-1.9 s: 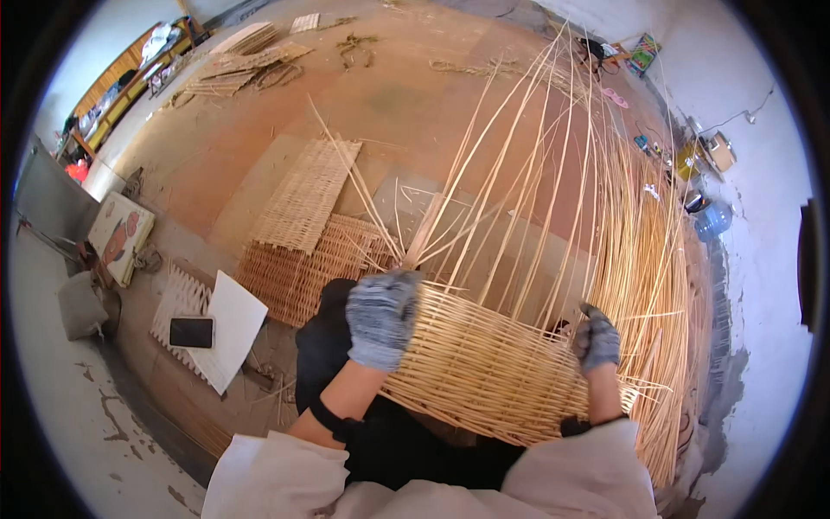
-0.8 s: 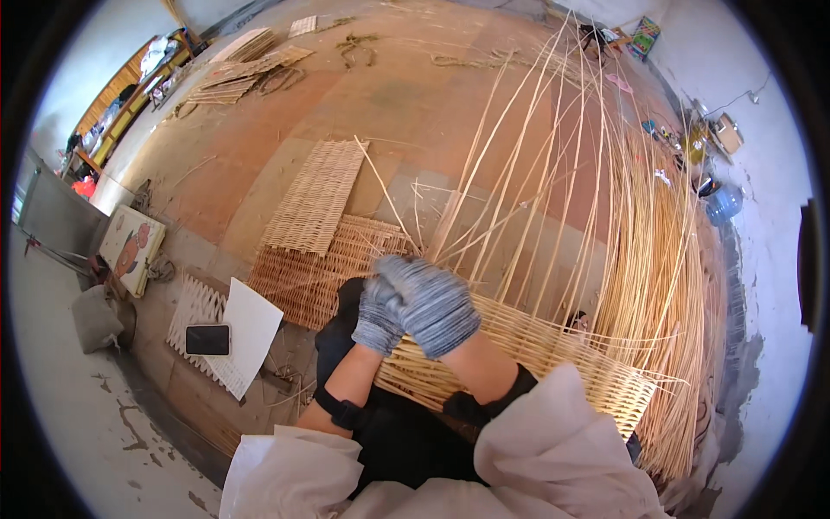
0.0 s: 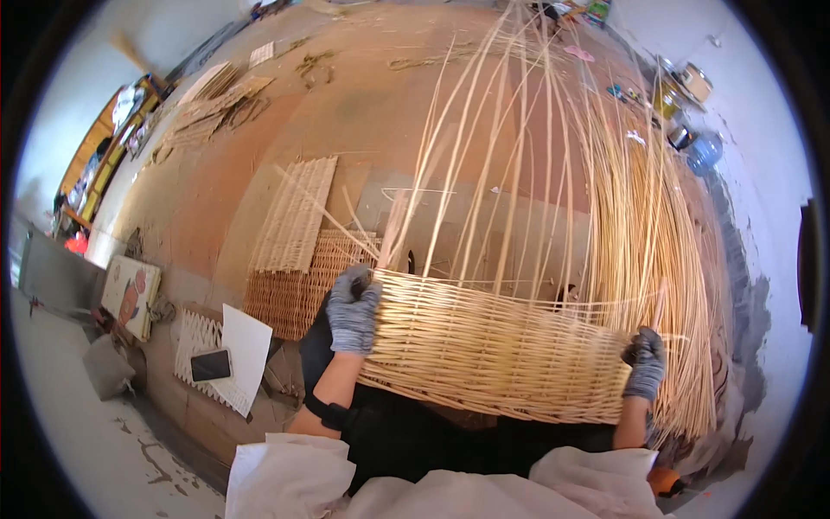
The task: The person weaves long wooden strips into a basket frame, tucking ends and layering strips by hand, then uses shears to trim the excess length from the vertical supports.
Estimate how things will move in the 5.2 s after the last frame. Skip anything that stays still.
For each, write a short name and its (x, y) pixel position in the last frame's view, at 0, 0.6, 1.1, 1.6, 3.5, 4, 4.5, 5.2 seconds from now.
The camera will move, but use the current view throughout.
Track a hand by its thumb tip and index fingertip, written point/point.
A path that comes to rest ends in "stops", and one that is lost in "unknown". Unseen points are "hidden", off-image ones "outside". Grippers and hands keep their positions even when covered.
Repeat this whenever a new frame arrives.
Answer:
woven wicker basket frame: (495, 350) (507, 354) (534, 343) (607, 293) (420, 253) (427, 294) (537, 307) (531, 304)
wooden mallet: hidden hidden hidden hidden (543, 398) (599, 414) (676, 430) hidden
left hand: (382, 287)/(372, 272) (354, 255)/(348, 245) (347, 227)/(350, 237) (393, 249)/(389, 257) (291, 237)/(276, 244) (216, 285)/(220, 290) (381, 348)/(359, 291) (393, 341)/(372, 286)
right hand: (638, 331)/(637, 327) (628, 361)/(625, 357) (679, 311)/(666, 310) (731, 305)/(726, 297) (524, 409)/(523, 410) (589, 334)/(580, 332) (659, 432)/(658, 428) (648, 384)/(649, 368)

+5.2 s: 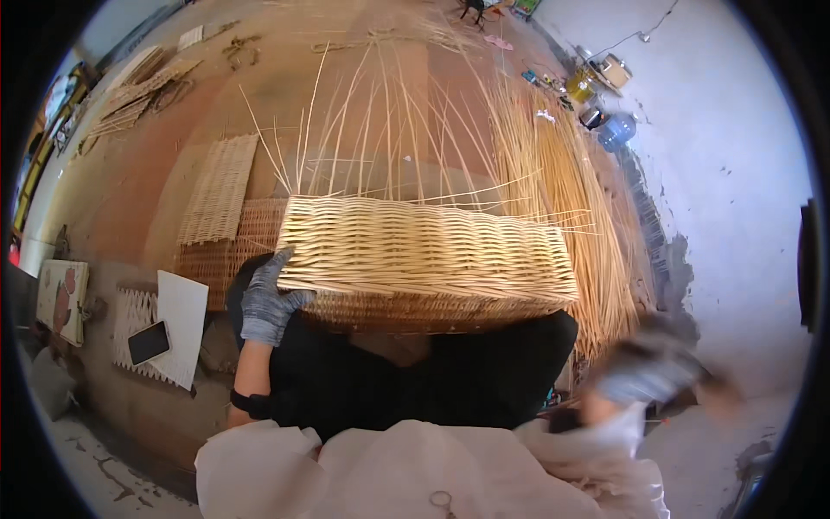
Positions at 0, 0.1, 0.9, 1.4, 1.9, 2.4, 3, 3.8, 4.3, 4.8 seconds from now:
woven wicker basket frame: (425, 257) (425, 257) (421, 273) (453, 272) (458, 269) (459, 263) (474, 261) (456, 281) (466, 268) (463, 263)
wooden mallet: (711, 389) (477, 291) (471, 344) hidden hidden hidden hidden hidden hidden hidden
purple-handled pruning shears: (503, 366) (503, 366) (503, 366) (503, 366) (516, 367) (534, 369) (535, 355) (518, 355) (493, 342) (472, 305)
left hand: (308, 303)/(284, 254) (304, 305)/(279, 257) (266, 278)/(260, 268) (396, 326)/(395, 278) (414, 332)/(406, 299) (557, 351)/(537, 335) (532, 232)/(527, 213) (513, 241)/(502, 235) (527, 244)/(519, 230) (502, 223)/(502, 215)
right hand: (546, 317)/(544, 303) (532, 314)/(531, 299) (512, 365)/(516, 363) (498, 408)/(500, 408) (517, 386)/(516, 389) (589, 339)/(572, 329) (568, 331)/(565, 313) (554, 324)/(558, 300) (538, 331)/(557, 296) (527, 296)/(549, 259)

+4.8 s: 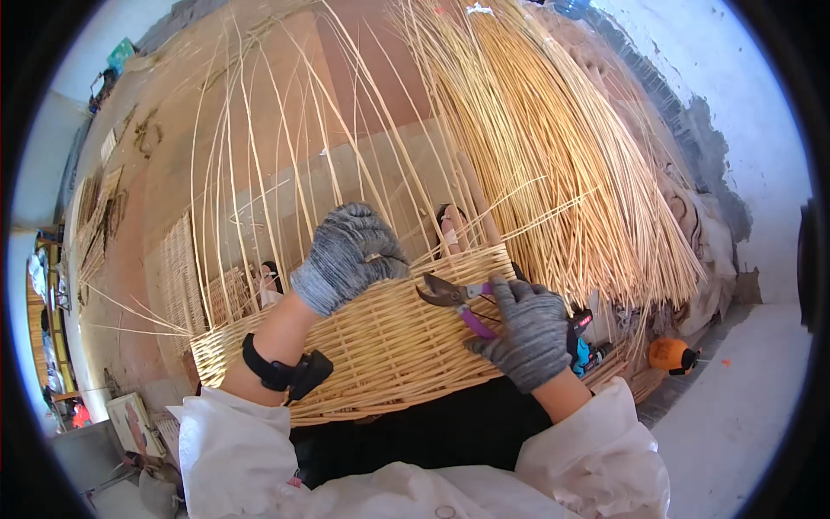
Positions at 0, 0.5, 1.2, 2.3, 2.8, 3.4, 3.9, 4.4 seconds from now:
woven wicker basket frame: (370, 340) (367, 338) (365, 335) (362, 340) (353, 343) (357, 339) (364, 338) (364, 338)
purple-handled pruning shears: (464, 297) (479, 323) (467, 308) (489, 275) (466, 275) (448, 277) (406, 281) (388, 283)
bunch of trimmed wicker offcuts: hidden hidden hidden (314, 243) (355, 235) (403, 228) (327, 208) (293, 210)
left hand: (400, 270)/(397, 256) (449, 248)/(434, 241) (420, 249)/(414, 241) (429, 226)/(424, 219) (357, 188)/(370, 189) (390, 260)/(374, 239) (344, 237)/(343, 236) (294, 256)/(298, 258)
right hand: (478, 342)/(504, 277) (491, 365)/(513, 309) (482, 343)/(508, 287) (493, 321)/(518, 282) (463, 323)/(486, 292) (437, 336)/(461, 287) (381, 334)/(400, 297) (356, 339)/(375, 297)

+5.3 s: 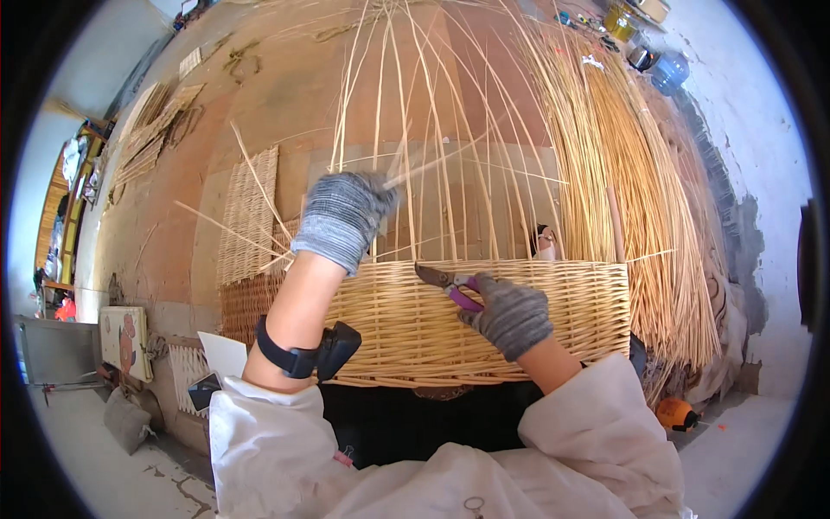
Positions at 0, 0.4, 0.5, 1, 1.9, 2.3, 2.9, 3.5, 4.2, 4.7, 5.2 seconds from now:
woven wicker basket frame: (460, 324) (460, 324) (460, 324) (460, 324) (460, 312) (457, 315) (453, 310) (457, 314) (463, 314) (461, 298) (554, 267)
purple-handled pruning shears: (453, 284) (410, 286) (393, 279) (401, 292) (362, 268) (354, 267) (368, 268) (363, 262) (462, 296) (638, 331) (696, 300)
bunch of trimmed wicker offcuts: (421, 162) (355, 172) (339, 181) (241, 178) hidden hidden hidden hidden hidden hidden hidden
left hand: (405, 180)/(394, 186) (359, 219)/(351, 234) (334, 223)/(328, 237) (249, 226)/(261, 238) (317, 260)/(316, 264) (311, 264)/(312, 266) (311, 266)/(309, 262) (314, 264)/(314, 260) (321, 278)/(312, 262) (574, 278)/(565, 248) (537, 166)/(547, 190)
right hand: (463, 316)/(483, 281) (432, 320)/(447, 278) (413, 314)/(428, 269) (413, 324)/(432, 283) (371, 293)/(389, 259) (357, 275)/(385, 256) (377, 301)/(393, 253) (376, 284)/(398, 258) (458, 340)/(473, 295) (615, 351)/(628, 334) (663, 316)/(664, 315)

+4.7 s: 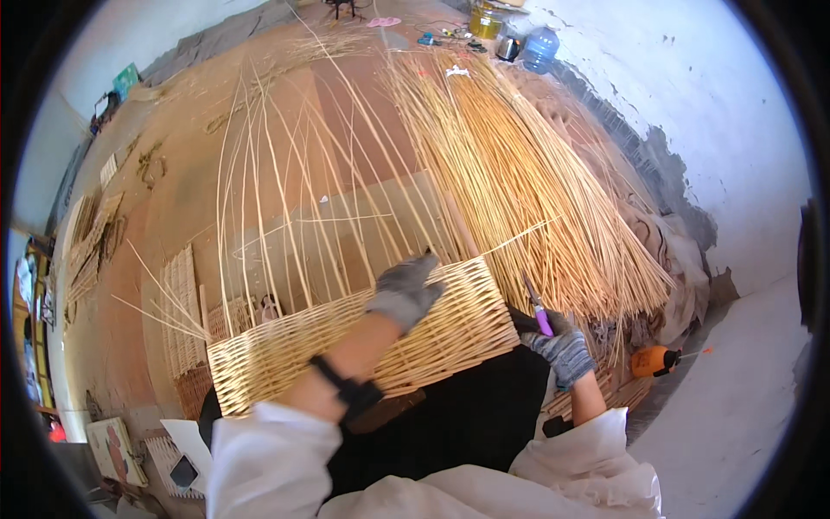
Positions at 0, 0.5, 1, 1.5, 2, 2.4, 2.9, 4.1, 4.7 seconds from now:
woven wicker basket frame: (363, 337) (431, 291) (437, 329) (458, 328) (457, 334) (435, 348) (439, 345) (451, 338) (448, 334)
purple-handled pruning shears: (538, 309) (579, 253) (550, 300) (511, 345) (497, 337) (484, 341) (490, 335) (414, 148) (379, 91)
left hand: (431, 287)/(420, 262) (306, 213)/(330, 227) (321, 292)/(331, 286) (315, 309)/(318, 293) (328, 337)/(328, 320) (332, 335)/(330, 316) (344, 341)/(347, 322) (356, 334)/(361, 317) (354, 324)/(355, 304)
right hand: (516, 338)/(530, 315) (541, 286)/(548, 284) (522, 331)/(534, 308) (506, 390)/(510, 318) (490, 386)/(502, 304) (477, 385)/(494, 310) (486, 374)/(502, 308) (407, 257)/(400, 196) (383, 228)/(374, 193)

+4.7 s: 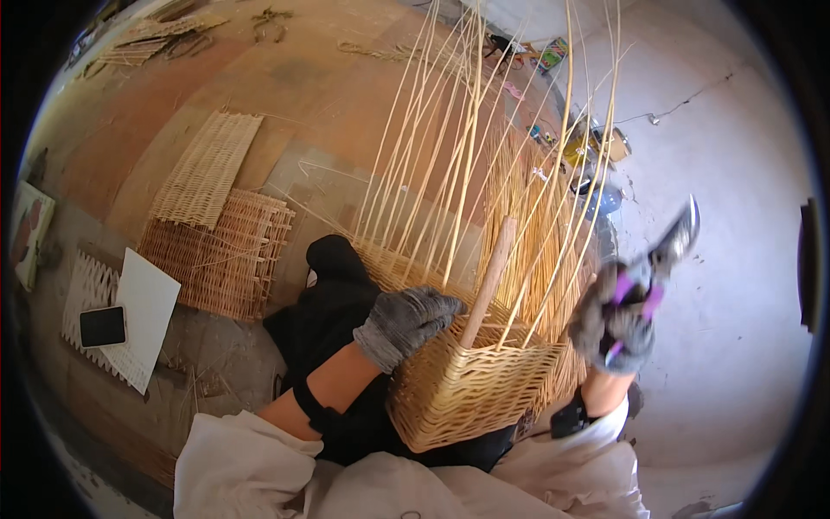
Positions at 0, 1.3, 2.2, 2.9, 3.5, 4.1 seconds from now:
woven wicker basket frame: (467, 363) (478, 372) (471, 370) (474, 367) (452, 354) (495, 377)
purple-handled pruning shears: (651, 270) (493, 391) (489, 386) (479, 409) (481, 402) (502, 356)
left hand: (451, 319)/(458, 305) (437, 330)/(438, 312) (419, 319)/(412, 306) (431, 315)/(409, 264) (503, 311)/(501, 304) (531, 326)/(532, 312)
right hand: (624, 305)/(602, 281) (490, 418)/(476, 426) (480, 406)/(476, 415) (485, 444)/(465, 431) (472, 437)/(502, 388) (487, 390)/(531, 351)

